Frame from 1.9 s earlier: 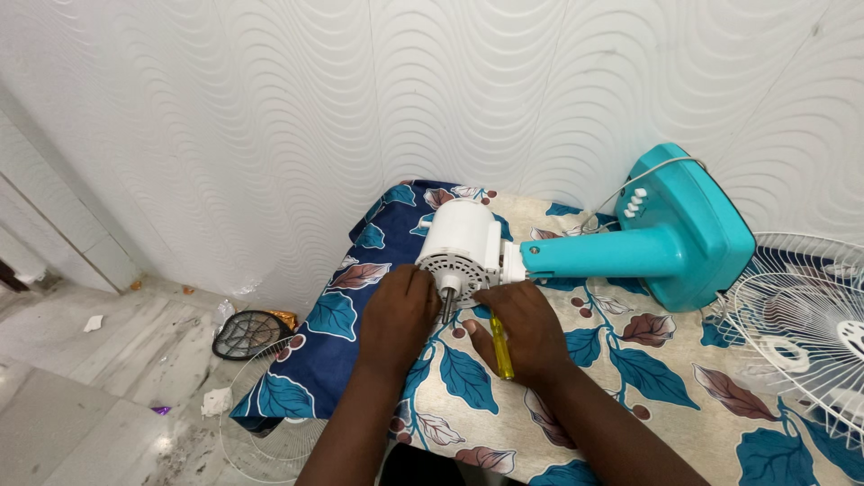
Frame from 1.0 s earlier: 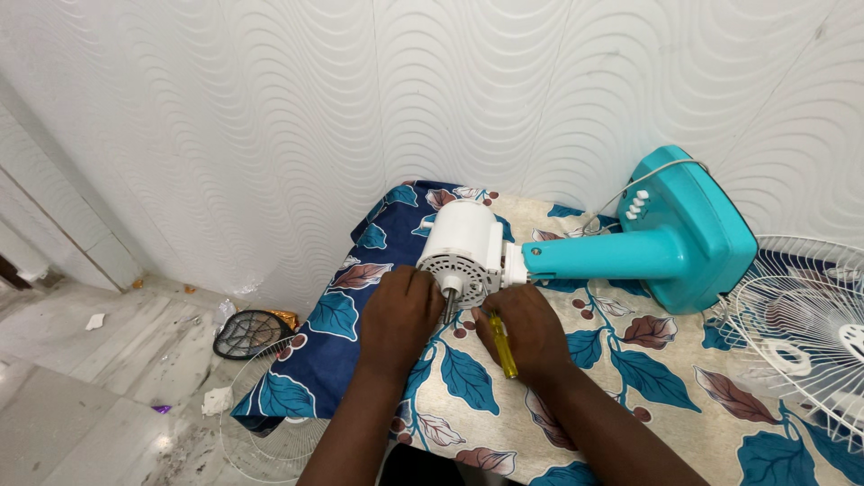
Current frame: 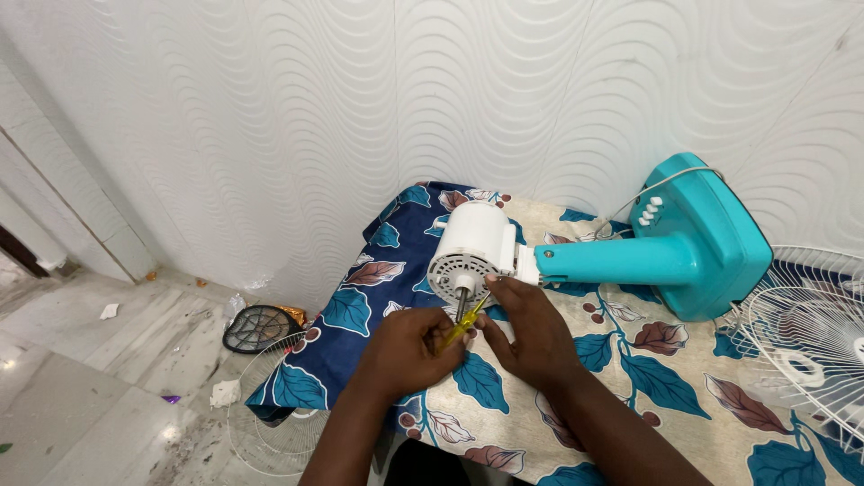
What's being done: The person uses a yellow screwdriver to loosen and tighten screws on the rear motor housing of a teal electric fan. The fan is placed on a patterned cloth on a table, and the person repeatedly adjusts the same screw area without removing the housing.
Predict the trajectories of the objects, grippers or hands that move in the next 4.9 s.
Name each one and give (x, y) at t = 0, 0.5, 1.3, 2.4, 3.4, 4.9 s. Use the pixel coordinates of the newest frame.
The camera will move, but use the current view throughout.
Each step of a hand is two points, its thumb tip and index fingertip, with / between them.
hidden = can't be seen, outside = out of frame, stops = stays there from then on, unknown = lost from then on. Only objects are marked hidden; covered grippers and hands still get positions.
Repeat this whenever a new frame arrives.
yellow screwdriver: (463, 324) (423, 323) (416, 323) (423, 314) (421, 313) (410, 311)
left hand: (465, 344)/(446, 341) (427, 335)/(416, 319) (425, 325)/(414, 316) (439, 302)/(421, 310) (426, 289)/(420, 307) (428, 315)/(416, 309)
right hand: (478, 322)/(490, 281) (483, 315)/(490, 287) (485, 314)/(491, 290) (487, 314)/(491, 298) stops

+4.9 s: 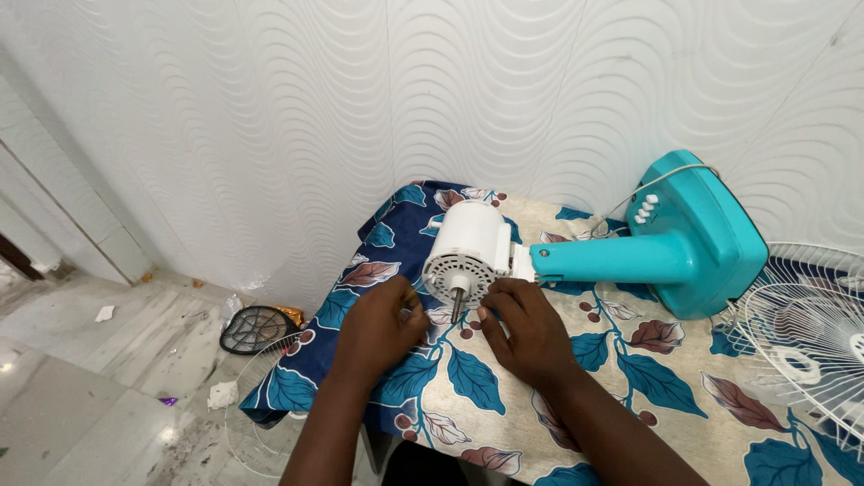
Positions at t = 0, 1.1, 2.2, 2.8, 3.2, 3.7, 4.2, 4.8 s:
yellow screwdriver: (404, 312) (378, 301) (471, 339) (474, 324) stops
left hand: (422, 316)/(409, 310) (389, 304)/(391, 299) (484, 337)/(469, 332) (479, 329)/(449, 319) (471, 319)/(458, 329) (469, 318)/(457, 325) (470, 310)/(457, 324) (465, 305)/(478, 322)
right hand: (482, 314)/(486, 301) (482, 313)/(486, 301) (484, 316)/(486, 298) (489, 315)/(478, 296) (480, 312)/(488, 288) (480, 312)/(491, 293) (490, 309)/(506, 257) (489, 312)/(499, 263)

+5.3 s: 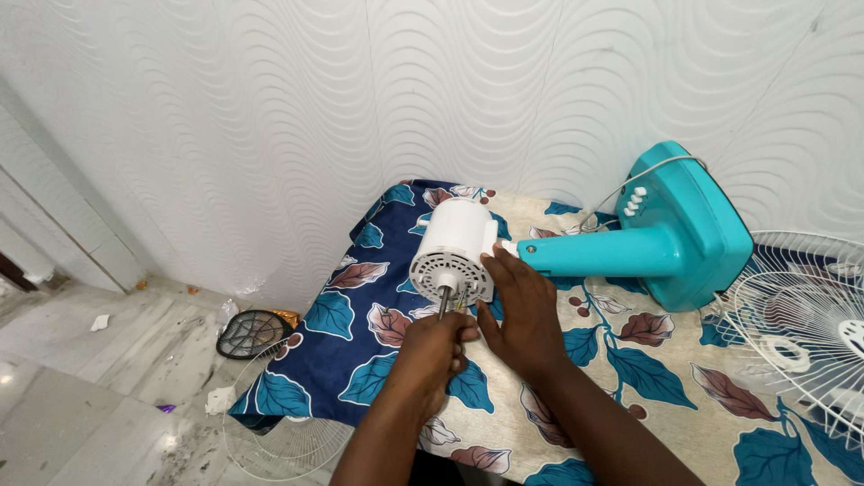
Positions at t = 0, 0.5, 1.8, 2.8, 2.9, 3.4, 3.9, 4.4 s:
left hand: (463, 313)/(475, 325) (461, 297)/(466, 327) (456, 300)/(477, 331) (459, 297)/(475, 307) (458, 299)/(474, 306) (462, 306)/(460, 324) (462, 300)/(465, 315) (459, 296)/(476, 311)

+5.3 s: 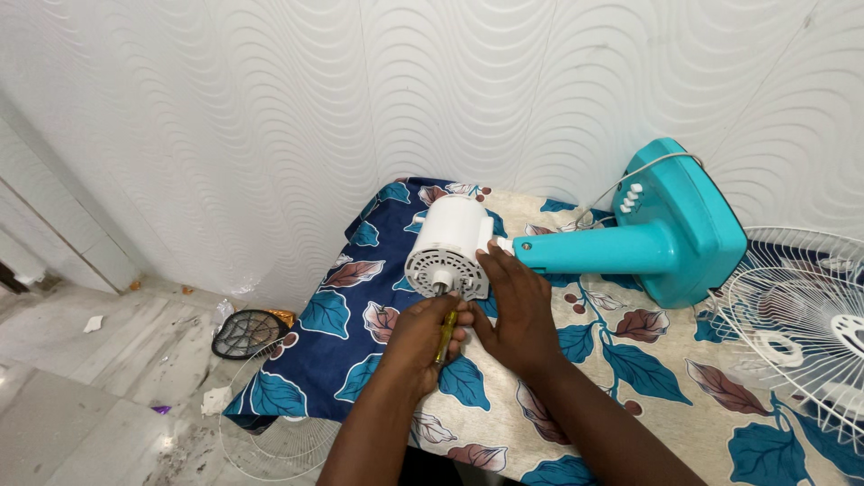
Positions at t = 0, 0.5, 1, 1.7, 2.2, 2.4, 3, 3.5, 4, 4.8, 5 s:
yellow screwdriver: (447, 331) (452, 335) (451, 339) (450, 342) (449, 343) (450, 341) (509, 287) (510, 293) (516, 296) (521, 299) (524, 296)
left hand: (455, 295)/(464, 306) (457, 291)/(470, 306) (457, 295)/(468, 307) (454, 299)/(463, 304) (455, 294)/(462, 301) (434, 284)/(451, 294) (448, 281)/(460, 294) (453, 285)/(459, 293) (441, 276)/(461, 292) (449, 278)/(457, 292) (453, 279)/(459, 290)
right hand: (471, 309)/(484, 255) (473, 310)/(483, 255) (471, 314)/(481, 255) (467, 324)/(462, 297) (460, 339)/(449, 324) (462, 334)/(453, 321) (493, 294)/(490, 282) (487, 300)/(489, 284) (494, 299)/(490, 283) (493, 288)/(488, 286) (496, 285)/(488, 284)

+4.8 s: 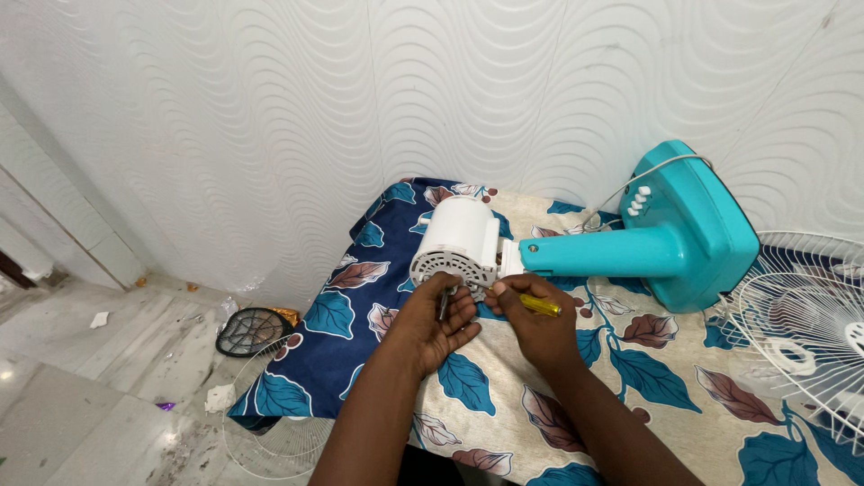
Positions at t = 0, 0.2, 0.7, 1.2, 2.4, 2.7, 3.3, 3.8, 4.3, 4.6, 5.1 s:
yellow screwdriver: (528, 300) (531, 297) (532, 294) (531, 294) (530, 296) (528, 295) (528, 297) (531, 296) (537, 289) (542, 287) (545, 296)
left hand: (454, 277)/(463, 291) (459, 279)/(464, 290) (465, 278)/(466, 288) (461, 279)/(464, 288) (440, 285)/(451, 302) (421, 290)/(423, 297) (372, 304)/(368, 289) (380, 304)/(371, 291) (436, 310)/(433, 243) (443, 271)/(415, 219) (450, 276)/(420, 238)
right hand: (499, 288)/(494, 286) (503, 286)/(494, 284) (502, 281)/(492, 282) (500, 282)/(490, 284) (501, 284)/(493, 288) (498, 285)/(490, 291) (498, 286)/(491, 291) (503, 287)/(493, 293) (525, 266)/(510, 275) (550, 264)/(521, 261) (523, 281)/(524, 282)

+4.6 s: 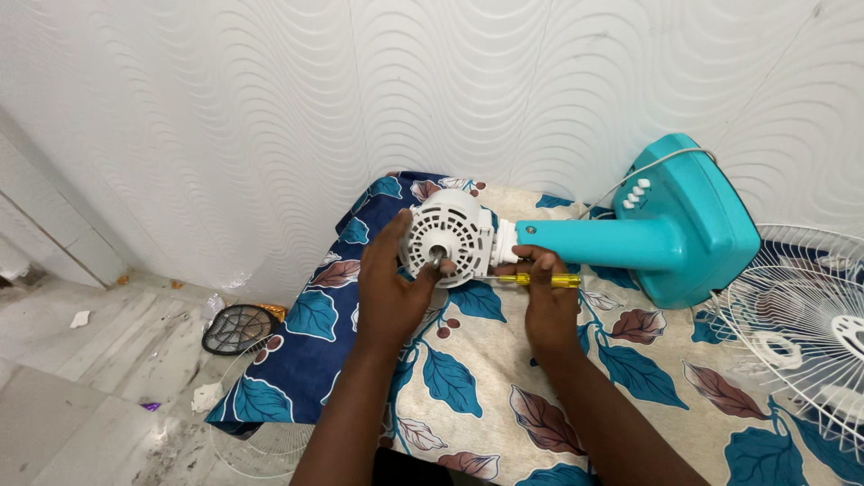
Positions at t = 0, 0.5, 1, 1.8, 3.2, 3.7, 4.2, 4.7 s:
yellow screwdriver: (537, 279) (540, 289) (479, 327) (473, 312) (462, 306) (412, 293) (432, 290) (429, 289)
left hand: (435, 263)/(407, 209) (443, 268)/(411, 228) (435, 263)/(412, 228) (462, 292)/(423, 222) (476, 307)/(476, 270) (422, 297)/(405, 296) (432, 300)/(425, 290) (431, 301)/(422, 285)
right hand: (546, 256)/(515, 253) (518, 273)/(519, 274) (464, 313)/(463, 293) (460, 301)/(456, 280) (479, 278)/(470, 238) (487, 271)/(474, 224) stops

